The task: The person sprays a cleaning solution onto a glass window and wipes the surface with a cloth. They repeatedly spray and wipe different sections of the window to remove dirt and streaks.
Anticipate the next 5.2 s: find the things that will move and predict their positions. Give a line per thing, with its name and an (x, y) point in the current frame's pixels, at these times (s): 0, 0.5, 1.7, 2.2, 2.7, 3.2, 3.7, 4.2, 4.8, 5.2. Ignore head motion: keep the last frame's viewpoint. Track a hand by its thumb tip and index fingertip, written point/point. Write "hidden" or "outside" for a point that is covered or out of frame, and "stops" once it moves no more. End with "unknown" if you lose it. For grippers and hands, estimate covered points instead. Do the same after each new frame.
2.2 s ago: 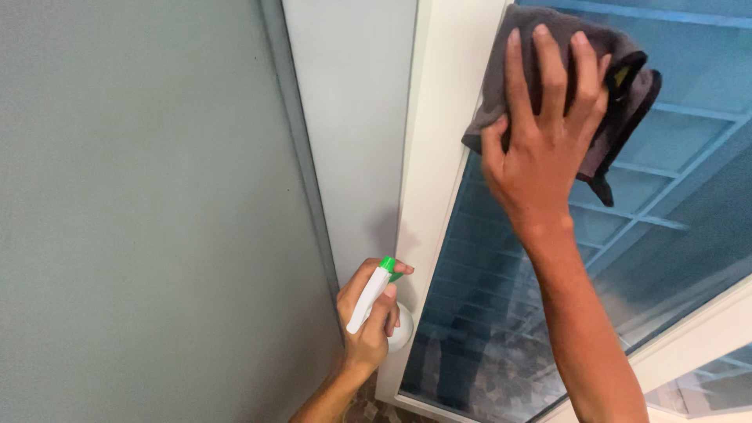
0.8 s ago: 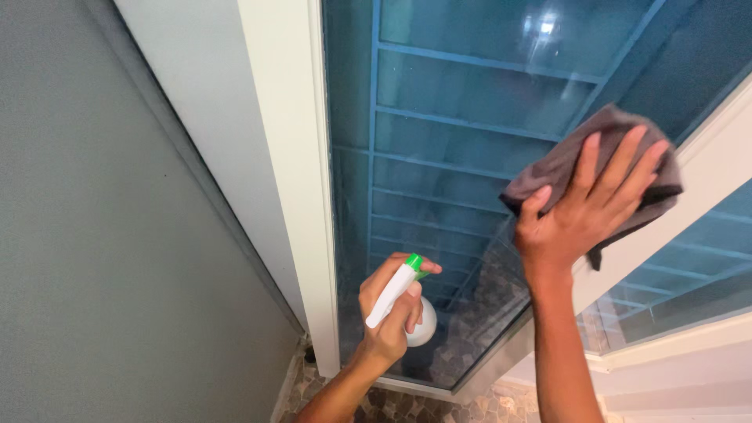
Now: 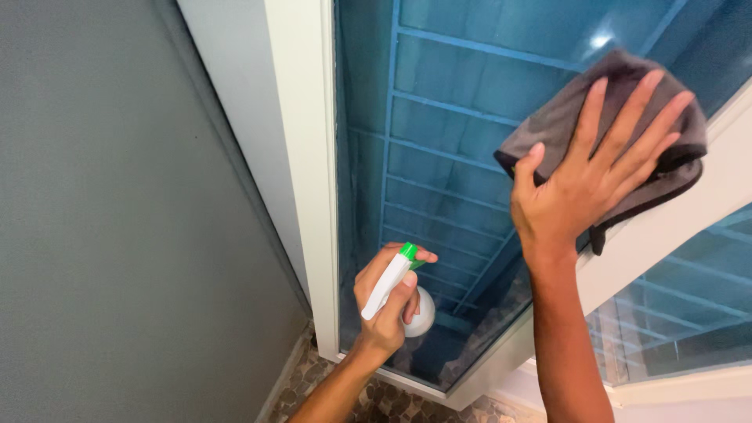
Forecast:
white spray bottle with green nozzle: (399, 291) (354, 282) (227, 250) (227, 241) (251, 249) (301, 264) (349, 271) (364, 279) (396, 311) (393, 338)
gray cloth with black trim: (609, 143) (509, 165) (392, 86) (356, 186) (414, 166) (534, 181) (499, 283) (565, 215) (519, 264) (498, 285)
left hand: (407, 271)/(422, 259) (362, 261)/(377, 248) (231, 228)/(250, 218) (231, 219)/(251, 211) (258, 230)/(275, 221) (308, 246)/(326, 236) (358, 252)/(373, 243) (372, 257)/(385, 248) (404, 285)/(414, 274) (402, 311)/(412, 300)
right hand: (540, 142)/(596, 87) (459, 175)/(465, 125) (350, 103)/(355, 38) (326, 192)/(329, 156) (377, 168)/(397, 126) (494, 179)/(551, 140) (469, 274)/(504, 258) (521, 205)/(575, 172) (482, 264)/(505, 234) (467, 289)/(489, 259)

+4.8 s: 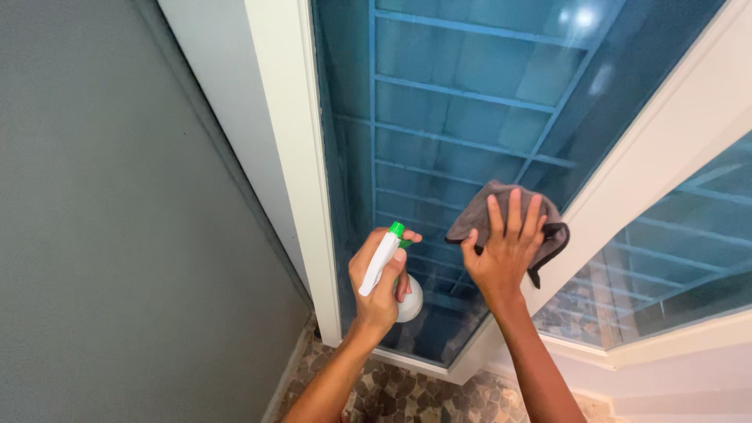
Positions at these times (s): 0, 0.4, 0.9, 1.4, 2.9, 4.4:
white spray bottle with green nozzle: (394, 275) (393, 301) (331, 303) (250, 287) (315, 258) (278, 137)
gray cloth with black trim: (510, 226) (492, 249) (490, 143) (347, 130) (558, 59) (516, 139)
left hand: (400, 249)/(409, 239) (400, 274)/(409, 264) (335, 276)/(347, 265) (252, 261)/(266, 250) (320, 233)/(337, 224) (280, 94)/(289, 95)
right hand: (475, 230)/(494, 197) (463, 257)/(481, 225) (450, 161)/(469, 101) (316, 164)/(294, 108) (493, 75)/(553, 3) (436, 131)/(510, 83)

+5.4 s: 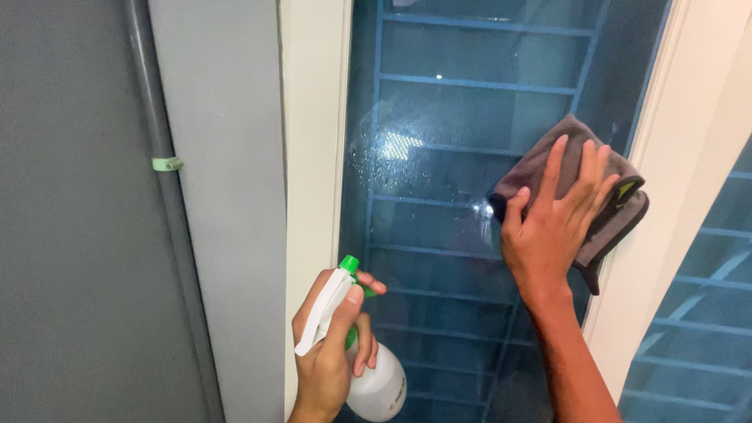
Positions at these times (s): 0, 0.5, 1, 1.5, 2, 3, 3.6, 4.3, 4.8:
white spray bottle with green nozzle: (356, 343) (343, 309) (340, 310) (326, 313) (304, 313) (294, 305) (298, 309) (338, 311) (365, 249)
gray cloth with black trim: (572, 196) (578, 121) (531, 169) (457, 179) (416, 169) (402, 134) (385, 214) (545, 106) (592, 106)
left hand: (352, 287)/(370, 287) (333, 253)/(352, 249) (333, 256)/(353, 256) (317, 255)/(337, 254) (295, 252)/(317, 254) (287, 238)/(308, 243) (295, 246)/(314, 246) (342, 246)/(357, 251) (375, 175)/(387, 185)
right hand: (525, 189)/(563, 138) (529, 119)/(561, 55) (480, 171)/(501, 112) (415, 197)/(415, 138) (376, 192)/(368, 131) (361, 161)/(351, 91) (346, 246)/(327, 188) (486, 122)/(509, 52) (536, 110)/(577, 45)

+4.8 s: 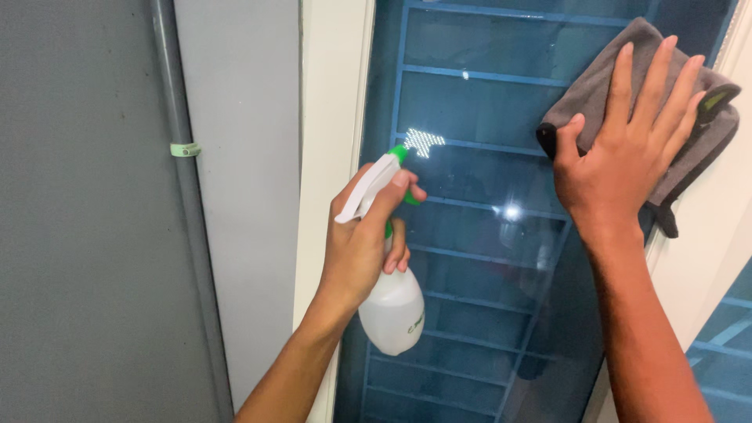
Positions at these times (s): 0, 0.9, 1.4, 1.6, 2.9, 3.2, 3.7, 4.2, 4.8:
white spray bottle with green nozzle: (387, 249) (369, 215) (352, 212) (355, 215) (448, 299) (452, 328) (437, 352) (408, 359) (333, 365)
gray cloth with black trim: (640, 120) (570, 78) (466, 90) (445, 113) (638, 203) (595, 289) (559, 289) (527, 292) (462, 267)
left hand: (402, 175)/(415, 188) (387, 125)/(401, 137) (364, 124)/(380, 138) (365, 127)/(382, 139) (478, 235)/(489, 247) (485, 282)/(488, 286) (461, 307)/(467, 310) (424, 312)/(434, 316) (353, 321)/(366, 327)
right hand: (578, 121)/(627, 55) (506, 95)/(537, 13) (414, 123)/(409, 44) (392, 141)/(390, 69) (576, 203)/(626, 147) (542, 289)/(583, 239) (507, 291)/(540, 239) (479, 300)/(487, 251) (418, 285)/(417, 235)

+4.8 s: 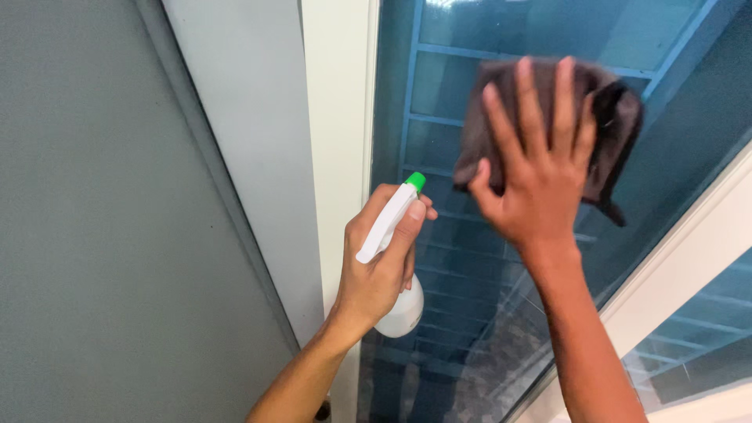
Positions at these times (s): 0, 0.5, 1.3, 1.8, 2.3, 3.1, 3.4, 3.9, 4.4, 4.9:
white spray bottle with green nozzle: (395, 254) (347, 263) (332, 253) (338, 252) (373, 244) (503, 283) (511, 309) (480, 300) (454, 290) (452, 288)
gray cloth with black trim: (549, 132) (552, 161) (502, 103) (498, 131) (464, 165) (635, 251) (611, 283) (652, 143) (686, 144) (626, 144)
left hand: (418, 205)/(429, 210) (369, 218)/(383, 225) (348, 202)/(362, 202) (347, 197)/(362, 202) (380, 191)/(392, 195) (540, 249)/(535, 246) (549, 279)/(544, 278) (509, 268)/(509, 267) (476, 256)/(479, 252) (474, 254)/(479, 252)
right hand: (483, 158)/(489, 90) (492, 162)/(533, 101) (395, 131)/(458, 48) (434, 163)/(428, 92) (416, 199)/(405, 138) (576, 253)/(606, 213) (609, 303)/(616, 263) (559, 153)/(605, 96) (586, 158)/(633, 111) (554, 163)/(557, 117)

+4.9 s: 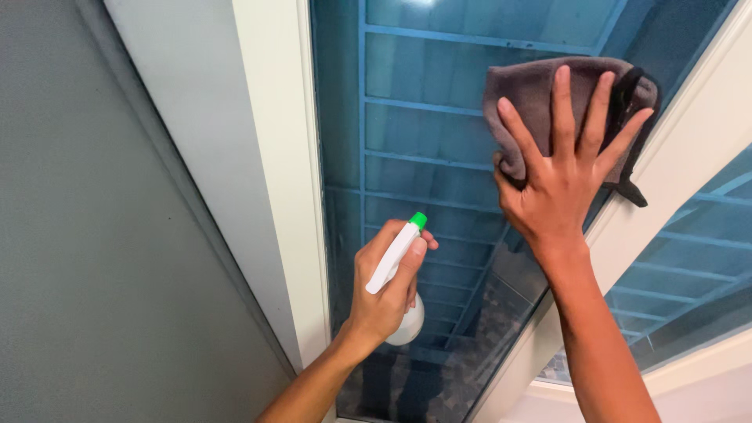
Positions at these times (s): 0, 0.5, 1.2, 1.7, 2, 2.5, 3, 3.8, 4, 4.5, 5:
white spray bottle with green nozzle: (399, 276) (397, 281) (374, 277) (314, 289) (286, 287) (255, 285) (271, 281) (376, 290) (397, 299) (433, 328) (467, 371)
gray cloth with black trim: (570, 127) (643, 22) (482, 144) (439, 172) (386, 133) (374, 197) (373, 191) (554, 246) (543, 275) (585, 205) (531, 299)
left hand: (419, 241)/(428, 239) (418, 246)/(426, 248) (383, 239)/(396, 239) (317, 252)/(331, 249) (289, 252)/(307, 251) (266, 251)/(284, 252) (278, 249)/(300, 250) (387, 257)/(401, 256) (412, 264)/(422, 263) (448, 293)/(456, 293) (491, 339)/(488, 332)
right hand: (504, 147)/(503, 100) (601, 52)/(633, 13) (423, 163)/(431, 112) (387, 190)/(394, 148) (337, 162)/(329, 111) (336, 212)/(328, 175) (330, 215)/(326, 175) (495, 254)/(523, 219) (489, 279)/(516, 249) (523, 214)/(552, 176) (510, 321)/(523, 287)

